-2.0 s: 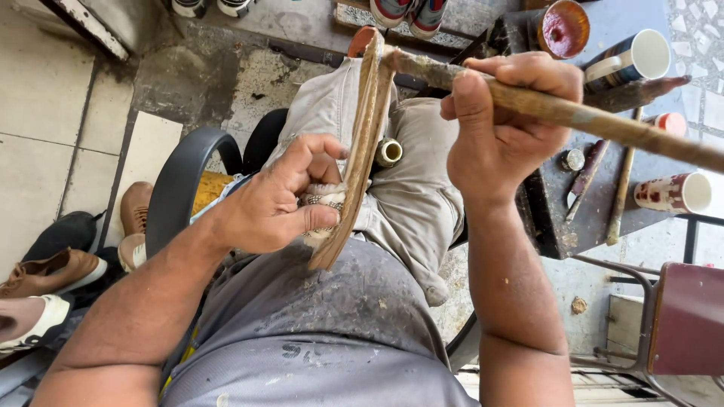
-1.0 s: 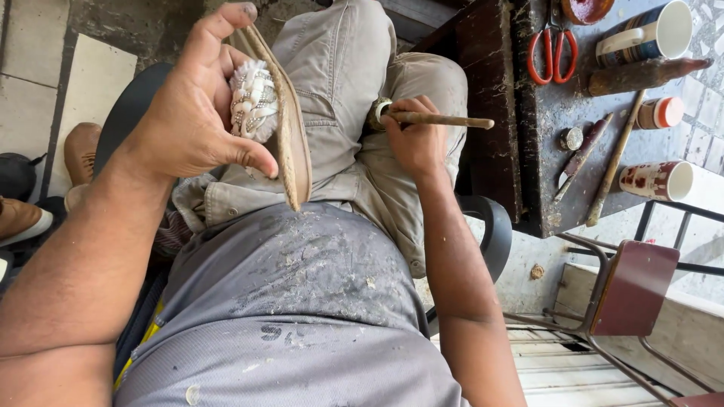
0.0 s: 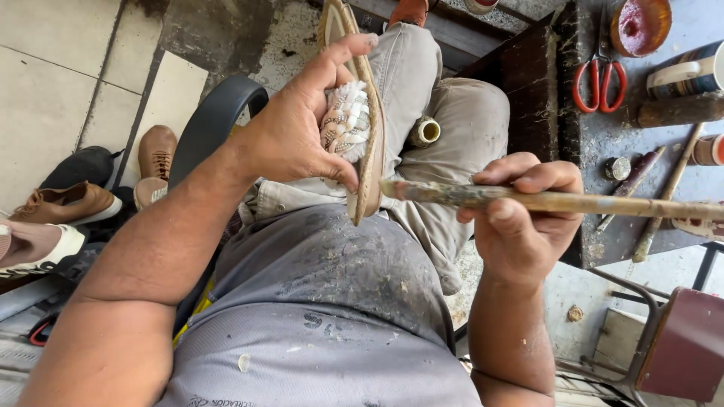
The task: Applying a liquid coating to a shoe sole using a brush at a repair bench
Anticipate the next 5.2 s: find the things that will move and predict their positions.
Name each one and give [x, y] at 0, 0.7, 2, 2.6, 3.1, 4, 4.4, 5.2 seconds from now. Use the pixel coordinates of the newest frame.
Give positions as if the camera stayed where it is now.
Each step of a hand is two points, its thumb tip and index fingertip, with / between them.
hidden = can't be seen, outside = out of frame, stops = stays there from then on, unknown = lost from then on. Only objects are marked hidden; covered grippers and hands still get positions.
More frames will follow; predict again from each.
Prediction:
beige sandal with braided white strap: [355, 113] [377, 137] [362, 97] [368, 112] [373, 141] [330, 82] [324, 93] [357, 102]
long wooden-handled glue brush: [560, 202] [593, 128] [574, 240] [643, 231] [646, 74] [545, 171] [473, 136] [585, 174]
left hand: [360, 190]/[366, 40] [342, 249]/[378, 91] [366, 176]/outside [354, 197]/[372, 33] [347, 211]/[390, 74] [339, 99]/[299, 1] [342, 124]/[309, 30] [365, 141]/[345, 28]
right hand: [500, 204]/[525, 185] [507, 109]/[548, 108] [463, 232]/[473, 240] [474, 171]/[503, 170] [521, 59]/[557, 52] [461, 139]/[470, 137] [422, 133]/[431, 126] [528, 179]/[561, 157]

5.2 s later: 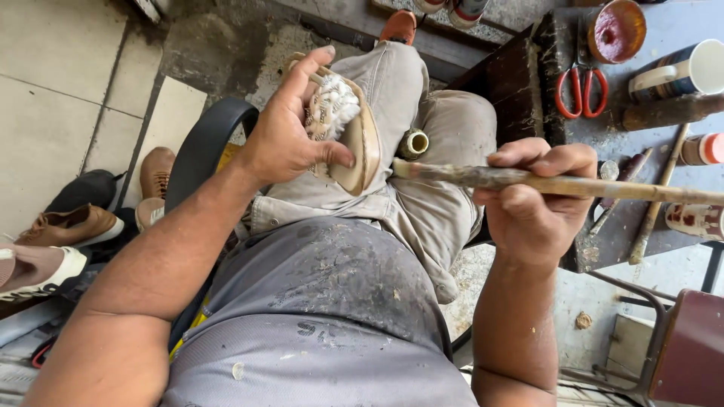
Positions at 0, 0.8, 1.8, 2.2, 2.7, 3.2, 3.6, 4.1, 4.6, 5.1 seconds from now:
beige sandal with braided white strap: [344, 122] [352, 125] [346, 121] [359, 138] [352, 121] [354, 119] [341, 113] [339, 93] [334, 84] [337, 97]
long wooden-handled glue brush: [566, 185] [554, 189] [543, 241] [560, 157] [558, 197] [576, 155] [546, 253] [558, 205] [558, 231] [562, 219]
left hand: [353, 159]/[330, 53] [348, 184]/[342, 51] [338, 201]/[336, 59] [333, 227]/[348, 79] [358, 174]/[328, 30] [359, 158]/[323, 24] [345, 116]/[302, 25] [331, 89]/[314, 3] [311, 80]/outside [327, 99]/outside
right hand: [511, 192]/[542, 169] [482, 182]/[517, 173] [459, 222]/[497, 218] [502, 152]/[536, 144] [502, 198]/[541, 194] [521, 149]/[561, 142] [441, 217]/[477, 217] [463, 193]/[514, 181] [451, 205]/[503, 198] [464, 201]/[523, 193]

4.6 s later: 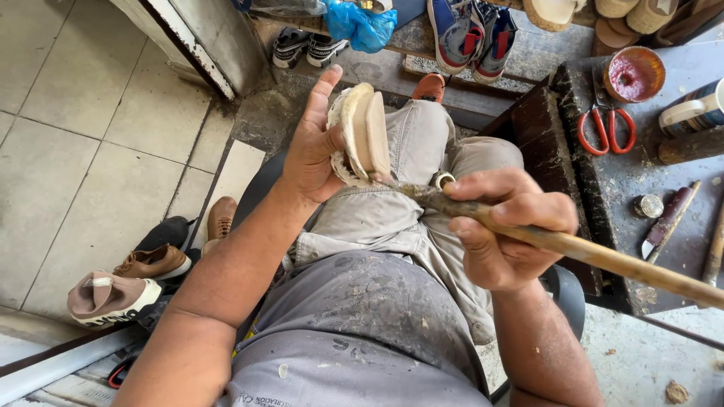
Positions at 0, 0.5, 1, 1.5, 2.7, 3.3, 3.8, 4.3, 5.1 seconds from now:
beige sandal with braided white strap: [362, 133] [364, 143] [382, 154] [379, 176] [357, 135] [355, 143] [388, 127] [353, 133] [370, 123]
long wooden-handled glue brush: [549, 240] [551, 229] [562, 198] [565, 151] [563, 231] outside [668, 232] [531, 169] [568, 183]
left hand: [341, 131]/[339, 69] [354, 144]/[340, 74] [377, 195]/[351, 85] [358, 251]/[369, 117] [337, 122]/[340, 77] [361, 140]/[376, 110] [376, 127]/[358, 70] [341, 123]/[350, 102] [350, 111]/[353, 122]
right hand: [454, 222]/[497, 213] [465, 218]/[516, 209] [480, 184]/[525, 183] [490, 150]/[521, 145] [448, 215]/[479, 202] [668, 277]/[698, 267] [640, 222]/[669, 222] [460, 179]/[467, 172] [536, 168]/[550, 191]

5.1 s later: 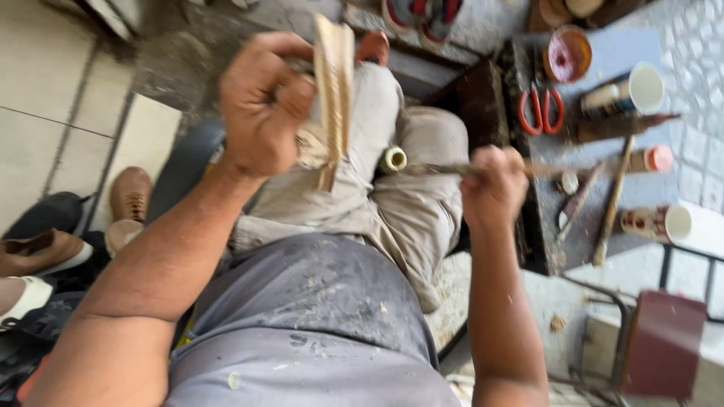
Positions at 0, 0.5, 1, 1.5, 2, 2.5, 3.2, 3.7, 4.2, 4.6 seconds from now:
beige sandal with braided white strap: [328, 104] [380, 150] [381, 173] [379, 180] [378, 181] [376, 182] [375, 168] [356, 136] [359, 138] [358, 119]
long wooden-handled glue brush: [515, 170] [697, 233] [631, 196] [602, 198] [582, 213] [581, 168] [591, 191] [560, 262] [592, 208] [527, 259]
left hand: [305, 89]/[305, 99] [366, 161]/[344, 147] [367, 191]/[339, 165] [358, 209]/[337, 175] [360, 214]/[336, 177] [354, 220]/[334, 180] [361, 194]/[335, 163] [363, 79]/[328, 104] [375, 64]/[342, 100] [359, 39]/[340, 76]
right hand: [487, 153]/[498, 177] [675, 240]/[698, 214] [548, 172]/[561, 165] [519, 168]/[542, 164] [511, 198]/[532, 181] [513, 160]/[528, 156] [527, 180]/[544, 167] [428, 212]/[455, 208] [469, 170]/[490, 175] [408, 200]/[430, 196]

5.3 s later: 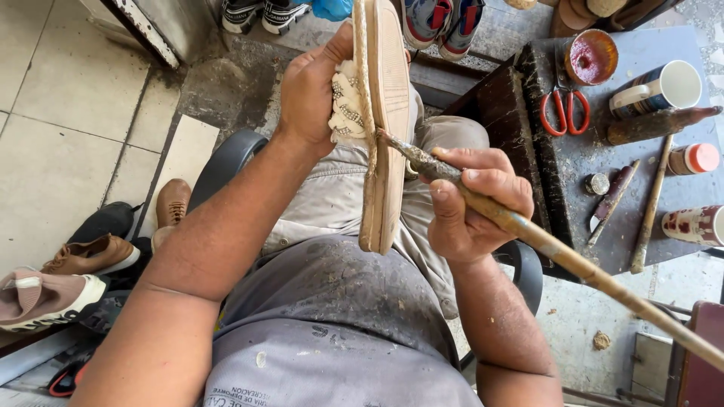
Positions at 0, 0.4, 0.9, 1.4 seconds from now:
beige sandal with braided white strap: [379, 119] [379, 123] [372, 144] [364, 130]
long wooden-handled glue brush: [549, 245] [557, 240] [528, 249] [440, 275]
left hand: [349, 32]/[361, 65] [360, 44]/[358, 83] [387, 65]/[346, 104] [370, 59]/[343, 93]
right hand: [442, 187]/[474, 186] [448, 175]/[482, 178] [451, 156]/[435, 168] [377, 224]/[378, 224]

